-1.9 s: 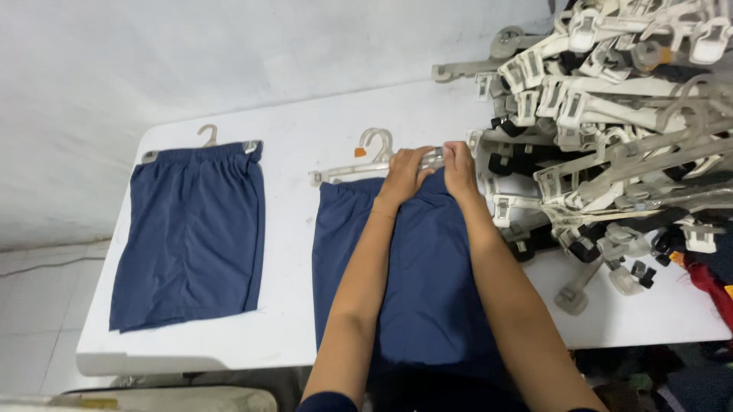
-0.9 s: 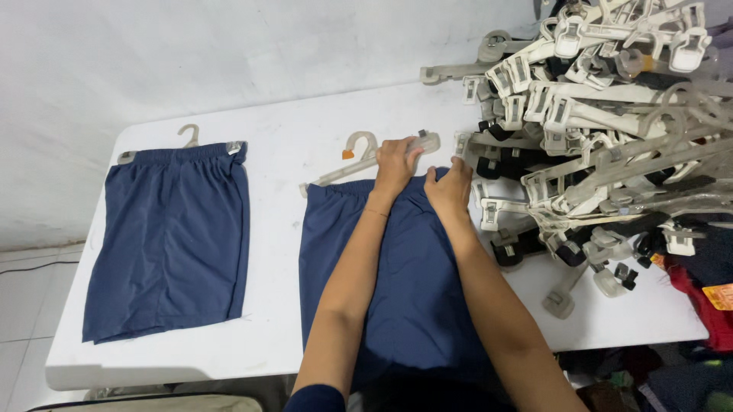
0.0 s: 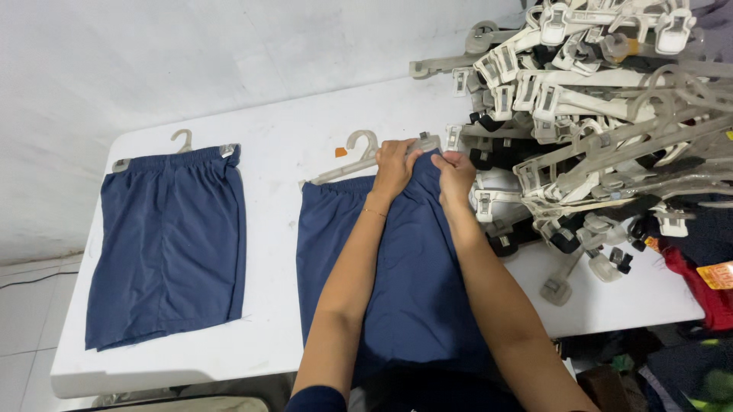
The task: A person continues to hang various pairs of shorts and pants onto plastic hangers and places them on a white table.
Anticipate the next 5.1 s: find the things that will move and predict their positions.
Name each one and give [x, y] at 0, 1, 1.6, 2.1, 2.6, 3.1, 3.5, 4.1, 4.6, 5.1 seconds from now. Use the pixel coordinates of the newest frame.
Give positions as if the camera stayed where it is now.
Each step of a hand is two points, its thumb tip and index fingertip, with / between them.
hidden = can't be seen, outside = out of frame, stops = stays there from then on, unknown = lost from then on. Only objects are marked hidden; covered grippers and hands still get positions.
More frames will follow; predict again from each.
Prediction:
left hand: [421, 151]/[414, 141] [421, 157]/[414, 144] [392, 173]/[395, 167] [390, 169]/[397, 161] [423, 163]/[417, 161] [420, 166]/[414, 163] [419, 162]/[410, 163] [412, 155]/[408, 160] [409, 157]/[403, 158] [405, 157]/[401, 159]
right hand: [432, 156]/[444, 155] [434, 148]/[441, 145] [430, 151]/[432, 135] [428, 152]/[431, 137] [424, 159]/[428, 137] [425, 162]/[423, 141] [425, 159]/[437, 150] [435, 153]/[438, 157] [422, 159]/[435, 153] [422, 171]/[432, 159]

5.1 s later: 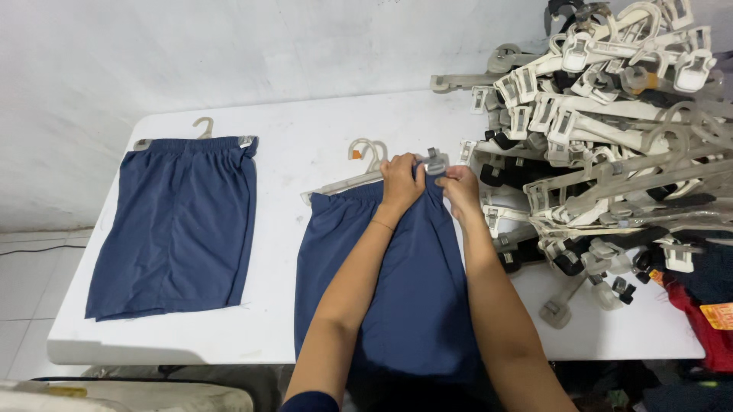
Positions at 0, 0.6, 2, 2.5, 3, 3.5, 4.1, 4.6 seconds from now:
left hand: [421, 166]/[416, 167] [429, 166]/[419, 165] [434, 176]/[421, 155] [427, 181]/[419, 166] [424, 175]/[419, 171] [433, 189]/[413, 175] [428, 182]/[413, 171] [421, 174]/[415, 172]
right hand: [434, 182]/[446, 171] [449, 170]/[458, 176] [447, 173]/[448, 170] stops

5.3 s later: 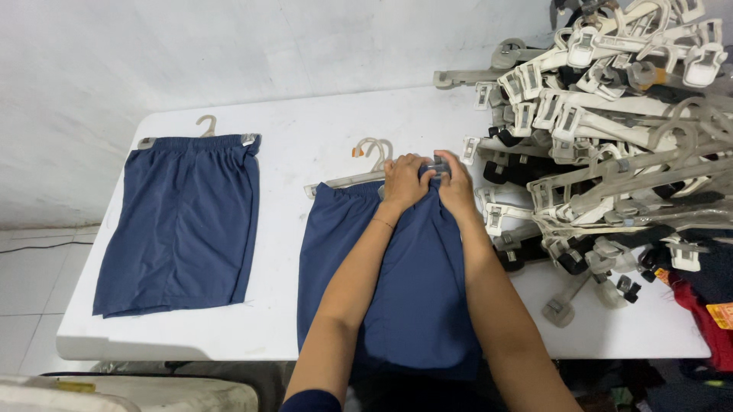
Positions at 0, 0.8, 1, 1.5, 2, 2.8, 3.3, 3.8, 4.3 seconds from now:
left hand: [433, 174]/[428, 164] [435, 179]/[434, 156] [382, 169]/[373, 151] [337, 185]/[328, 191] [328, 202]/[315, 192] [326, 198]/[311, 183] [325, 209]/[309, 184] stops
right hand: [445, 173]/[437, 149] [434, 181]/[441, 165] [440, 182]/[443, 167] [403, 188]/[393, 171] [385, 184]/[384, 180] [335, 188]/[332, 180] [316, 191]/[314, 179] [319, 191]/[316, 184] [319, 191]/[323, 185]

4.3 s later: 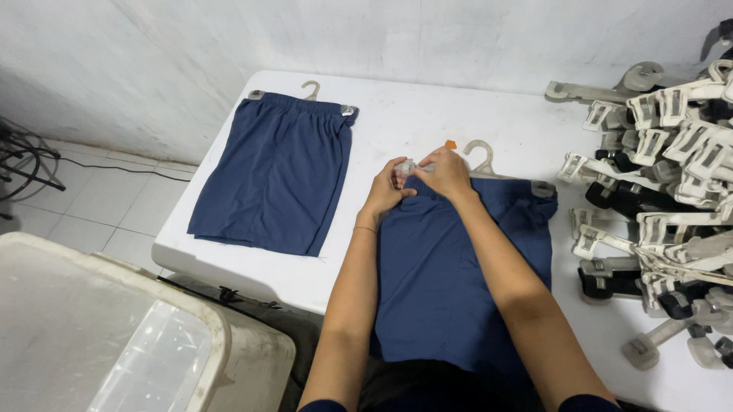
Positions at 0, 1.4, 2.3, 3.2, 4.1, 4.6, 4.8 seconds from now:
left hand: [416, 195]/[406, 159] [414, 179]/[402, 167] [415, 174]/[411, 177] [414, 176]/[414, 172] stops
right hand: [416, 171]/[421, 167] [411, 162]/[423, 167] [419, 162]/[429, 166] [433, 170]/[430, 163] [424, 191]/[423, 175] [426, 180]/[424, 174] [426, 178]/[428, 173]

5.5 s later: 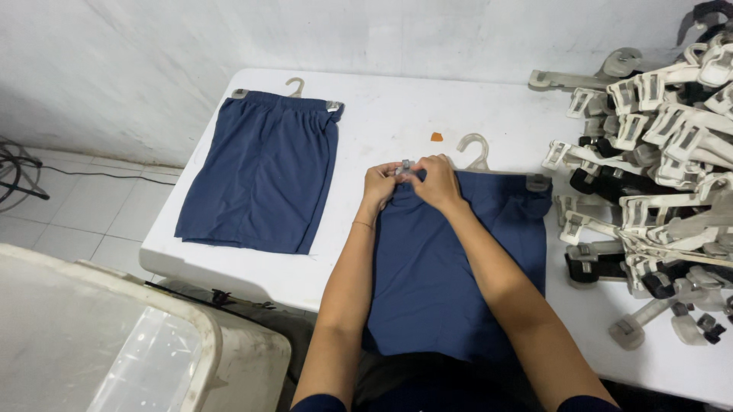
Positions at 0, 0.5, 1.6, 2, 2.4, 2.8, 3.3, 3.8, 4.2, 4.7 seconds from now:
navy blue shorts: [456, 265] [458, 264] [451, 252] [455, 266] [457, 258] [459, 266] [428, 259] [310, 205] [271, 175] [264, 165]
translucent plastic clip hanger: [475, 169] [477, 169] [463, 158] [470, 171] [470, 171] [463, 169] [431, 152] [320, 109] [281, 90] [273, 84]
left hand: [410, 178]/[405, 165] [410, 179]/[404, 165] [453, 226]/[442, 196] [475, 274]/[479, 248] [402, 227]/[371, 213] [386, 306]/[369, 295] [340, 334]/[324, 308] [240, 275]/[219, 263] [185, 230]/[166, 217] [189, 225]/[167, 211]
right hand: [409, 178]/[413, 170] [409, 189]/[405, 164] [505, 170]/[511, 164] [468, 242]/[466, 212] [487, 258]/[509, 239] [501, 179]/[510, 155] [469, 170]/[472, 155] [354, 128]/[355, 112] [317, 108]/[317, 94] [307, 98]/[306, 91]

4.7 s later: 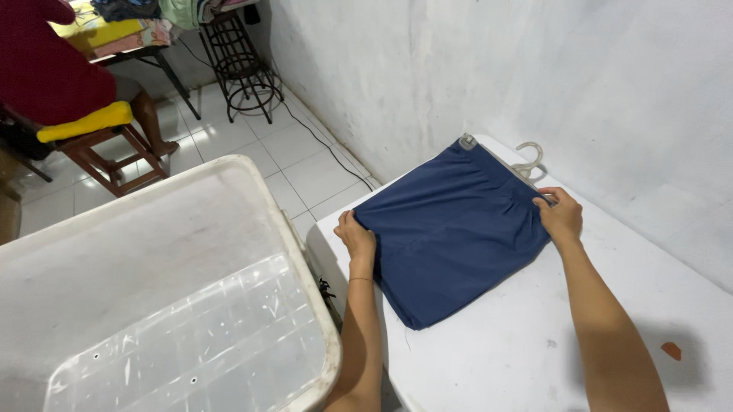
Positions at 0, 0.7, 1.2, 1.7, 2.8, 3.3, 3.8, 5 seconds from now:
translucent plastic clip hanger: [513, 169] [522, 187] [522, 187] [522, 187] hidden hidden hidden hidden
left hand: [360, 233]/[354, 211] [455, 253]/[431, 233] [523, 364]/[505, 326] outside outside outside unknown
right hand: [536, 200]/[540, 193] [477, 227]/[489, 212] [528, 353]/[538, 327] outside outside outside unknown

